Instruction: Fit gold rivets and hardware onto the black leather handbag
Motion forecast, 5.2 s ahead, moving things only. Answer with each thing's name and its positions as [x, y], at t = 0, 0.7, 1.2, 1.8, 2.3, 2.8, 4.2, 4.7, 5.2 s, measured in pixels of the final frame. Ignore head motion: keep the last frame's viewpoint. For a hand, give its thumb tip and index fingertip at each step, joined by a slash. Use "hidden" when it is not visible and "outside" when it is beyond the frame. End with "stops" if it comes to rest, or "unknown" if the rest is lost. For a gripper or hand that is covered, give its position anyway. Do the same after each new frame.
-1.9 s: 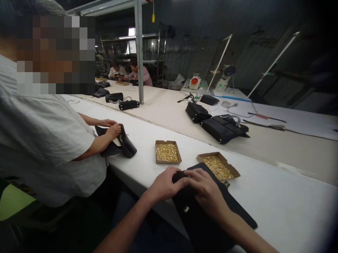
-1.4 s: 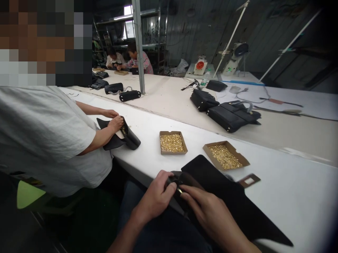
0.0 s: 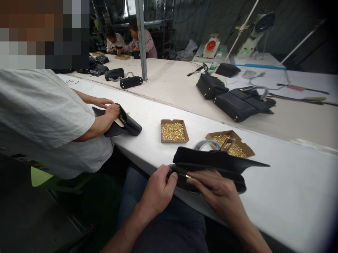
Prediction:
black leather handbag: [211, 169] [209, 173] [213, 169] [214, 165] [208, 173] [206, 170] [198, 164] [192, 164] [195, 164]
left hand: [175, 172]/[172, 180] [174, 179]/[172, 182] [180, 175]/[178, 174] [177, 174]/[182, 177] [182, 174]/[181, 178] [181, 172]/[181, 178] [175, 165]/[181, 167] [172, 163]/[179, 165] [176, 174]/[177, 152]
right hand: [191, 179]/[187, 175] [182, 174]/[176, 170] [185, 173]/[179, 172] [194, 165]/[190, 156] [177, 136]/[179, 132] [175, 130]/[178, 130] [180, 170]/[175, 173] [178, 169]/[174, 169] [178, 166]/[176, 165]

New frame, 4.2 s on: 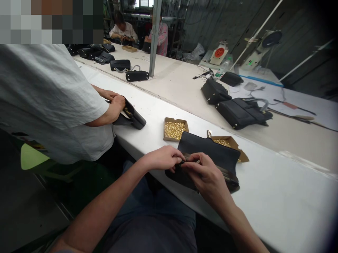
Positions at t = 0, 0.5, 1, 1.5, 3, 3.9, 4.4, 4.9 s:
black leather handbag: [205, 162] [200, 161] [203, 161] [204, 161] [203, 164] [210, 163] [205, 164] [197, 161]
left hand: [182, 160]/[186, 163] [179, 159]/[185, 162] [183, 169]/[185, 149] [194, 172]/[182, 160] [181, 163]/[184, 167] [185, 162]/[187, 164] [183, 161]/[185, 163] [180, 159]/[182, 160]
right hand: [187, 166]/[182, 168] [184, 165]/[180, 164] [185, 162]/[184, 160] [188, 164]/[180, 159] [194, 173]/[187, 176] [198, 171]/[191, 173] [194, 167]/[186, 167] [191, 163]/[183, 164]

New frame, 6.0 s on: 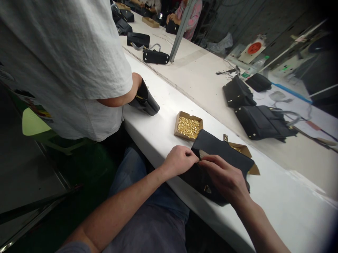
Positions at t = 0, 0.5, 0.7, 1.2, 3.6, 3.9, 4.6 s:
black leather handbag: [218, 166] [217, 166] [217, 165] [217, 165] hidden [245, 181] [244, 187]
left hand: [196, 159]/[198, 163] [198, 164]/[200, 166] [197, 166]/[195, 168] [191, 155]/[196, 153] unknown

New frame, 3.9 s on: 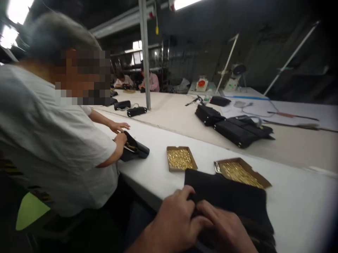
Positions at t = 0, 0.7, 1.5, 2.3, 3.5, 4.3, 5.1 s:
black leather handbag: [228, 207] [233, 215] [232, 215] [238, 226] [235, 220] [240, 225] [239, 222]
left hand: [206, 226]/[199, 218] [194, 221]/[198, 220] [192, 219]/[197, 225] [191, 218]/[197, 220] [192, 215]/[196, 221] [194, 215]/[199, 220] [198, 214]/[199, 220]
right hand: [206, 220]/[206, 228] [205, 214]/[204, 207] [206, 226]/[209, 226] [211, 226]/[198, 217] [211, 231]/[206, 233] [212, 234]/[207, 237] [211, 225]/[200, 220]

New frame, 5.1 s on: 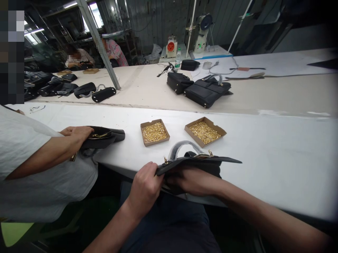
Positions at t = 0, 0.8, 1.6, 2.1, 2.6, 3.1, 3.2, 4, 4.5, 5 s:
black leather handbag: [191, 170] [191, 170] [188, 168] [189, 171] [190, 177] [190, 175] [190, 173] [190, 171] [190, 178] [184, 174]
left hand: [161, 175]/[161, 180] [160, 177]/[162, 178] [162, 179]/[162, 178] [162, 182]/[163, 186] [160, 183]/[161, 187] [161, 183]/[163, 184] [160, 183]/[162, 183] [165, 183]/[162, 180] [167, 201]/[161, 182] [153, 172]/[156, 166]
right hand: [171, 180]/[162, 180] [166, 173]/[163, 173] [162, 175]/[162, 176] [170, 180]/[165, 179] [168, 184]/[163, 184] [169, 195]/[162, 183] [168, 193]/[162, 183] [168, 185]/[164, 185] [168, 188]/[159, 183] [165, 179]/[161, 174]

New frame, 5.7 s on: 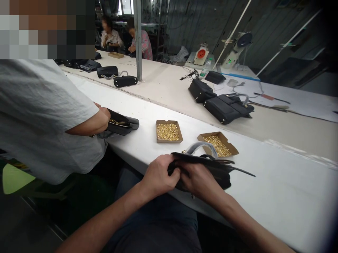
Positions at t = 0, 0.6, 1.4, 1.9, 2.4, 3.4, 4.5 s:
black leather handbag: [202, 171] [202, 168] [205, 167] [206, 169] [206, 170] [200, 176] [204, 184]
left hand: [177, 170]/[182, 161] [173, 171]/[176, 162] [170, 171]/[176, 165] [170, 177]/[173, 182] [171, 177]/[174, 184] [170, 176]/[168, 185] [176, 178]/[179, 180]
right hand: [182, 171]/[175, 169] [181, 174]/[176, 175] [182, 174]/[178, 177] [182, 178]/[176, 172] [182, 176]/[177, 176] [176, 172]/[173, 171] [185, 182]/[180, 176]

